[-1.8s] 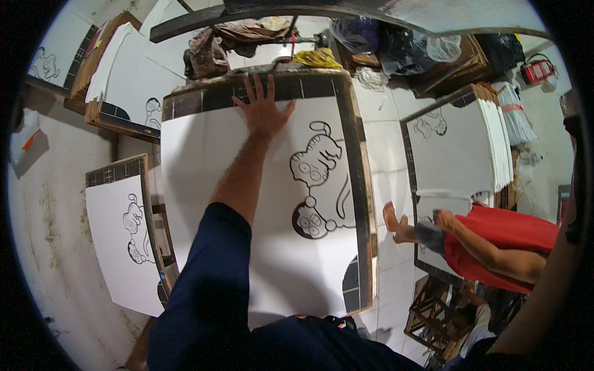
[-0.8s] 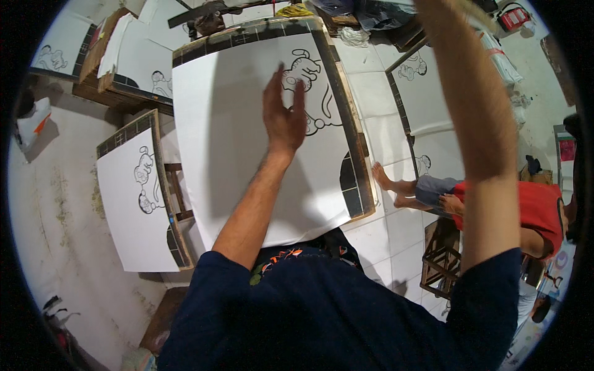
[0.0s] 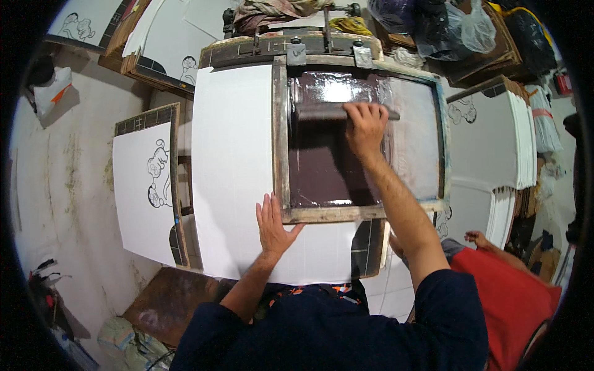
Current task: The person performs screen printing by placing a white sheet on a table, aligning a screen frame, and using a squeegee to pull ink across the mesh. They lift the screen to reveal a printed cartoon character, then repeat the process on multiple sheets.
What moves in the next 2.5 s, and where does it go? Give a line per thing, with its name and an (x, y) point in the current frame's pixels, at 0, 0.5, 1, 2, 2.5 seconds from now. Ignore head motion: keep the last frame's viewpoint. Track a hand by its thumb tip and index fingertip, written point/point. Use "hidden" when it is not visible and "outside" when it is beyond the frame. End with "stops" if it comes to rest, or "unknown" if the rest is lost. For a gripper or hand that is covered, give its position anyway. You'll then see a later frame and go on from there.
ink-stained squeegee: (345, 113) (340, 81) (341, 78) (348, 173) (343, 91)
right hand: (352, 116)/(346, 106) (345, 85)/(343, 78) (348, 84)/(342, 72) (351, 180)/(351, 165) (346, 98)/(345, 82)

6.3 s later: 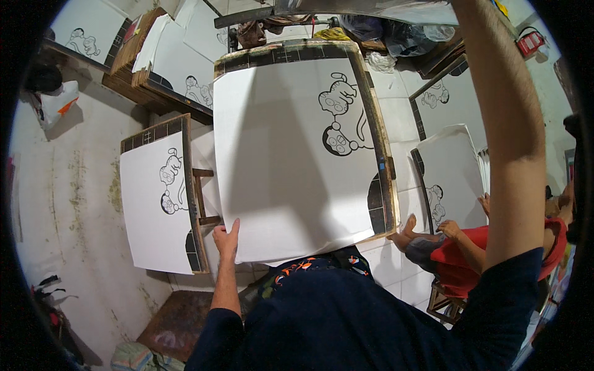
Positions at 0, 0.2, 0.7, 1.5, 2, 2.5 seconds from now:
wooden screen printing frame: (371, 9) (382, 15) (362, 115) stops
ink-stained squeegee: hidden hidden (353, 134) (335, 88) (351, 166) (351, 154)
left hand: (238, 222)/(222, 225) (261, 176)/(232, 168) (289, 177)/(308, 182) (321, 197)/(294, 172) (319, 193)/(293, 166) (318, 190)/(291, 167)

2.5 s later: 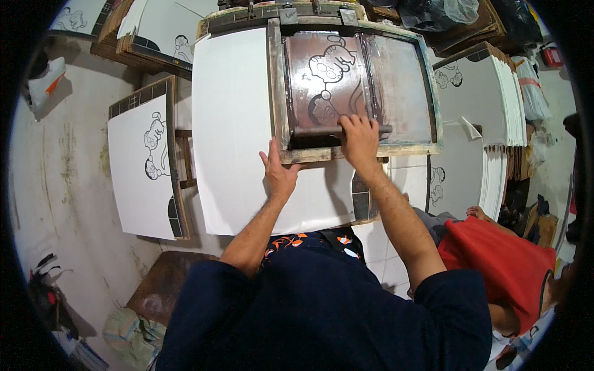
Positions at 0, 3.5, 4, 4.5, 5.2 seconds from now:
wooden screen printing frame: (355, 88) outside outside outside (354, 91)
ink-stained squeegee: (339, 132) hidden hidden hidden (342, 106)
board with white cartoon sheet: hidden (273, 134) (285, 124) (288, 121) (279, 122)
left hand: (301, 165)/(272, 138) (207, 190)/(196, 189) (212, 174)/(198, 176) (214, 164)/(194, 166) (276, 156)/(280, 164)

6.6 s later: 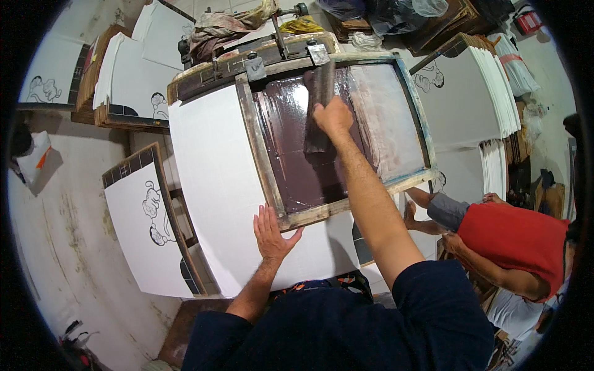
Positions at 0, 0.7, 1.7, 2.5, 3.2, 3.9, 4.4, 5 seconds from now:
ink-stained squeegee: (320, 107) (321, 96) (314, 79) (317, 131) (321, 105) (335, 143) (317, 127) (334, 104)
right hand: (316, 107)/(331, 105) (323, 107)/(336, 100) (322, 81)/(312, 72) (325, 133)/(314, 127) (325, 109)/(320, 95) (341, 148)/(337, 131) (323, 121)/(316, 112) (330, 97)/(347, 103)

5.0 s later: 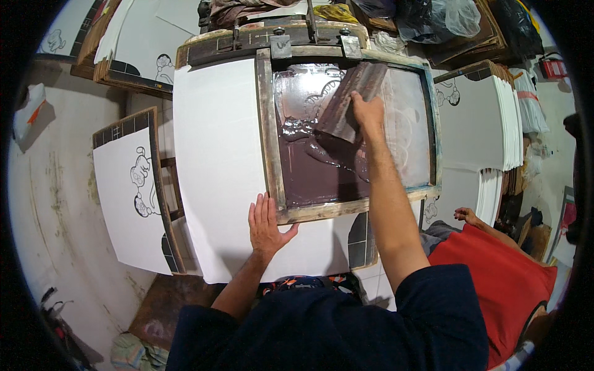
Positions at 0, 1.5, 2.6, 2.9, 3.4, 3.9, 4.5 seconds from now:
ink-stained squeegee: (353, 100) (330, 99) (338, 198) (338, 198) (346, 174) (341, 138) (342, 155)
left hand: (295, 222)/(272, 198) (295, 224)/(271, 198) (293, 221)/(270, 195) (294, 219)/(269, 193) (295, 219)/(260, 190) stops
right hand: (352, 92)/(366, 102) (340, 100)/(331, 88) (347, 204)/(341, 195) (348, 199)/(342, 192) (351, 181)/(350, 166) (346, 143)/(342, 127) (354, 163)/(347, 146)

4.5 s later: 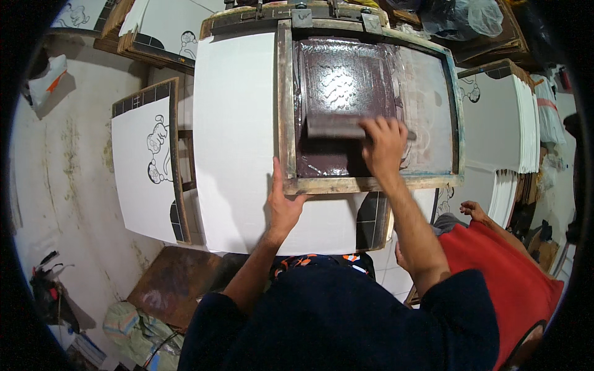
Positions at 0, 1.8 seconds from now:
wooden screen printing frame: (369, 107) outside
board with white cartoon sheet: (290, 139) (159, 165)
left hand: (307, 192)/(271, 158) (224, 181)/(213, 150)

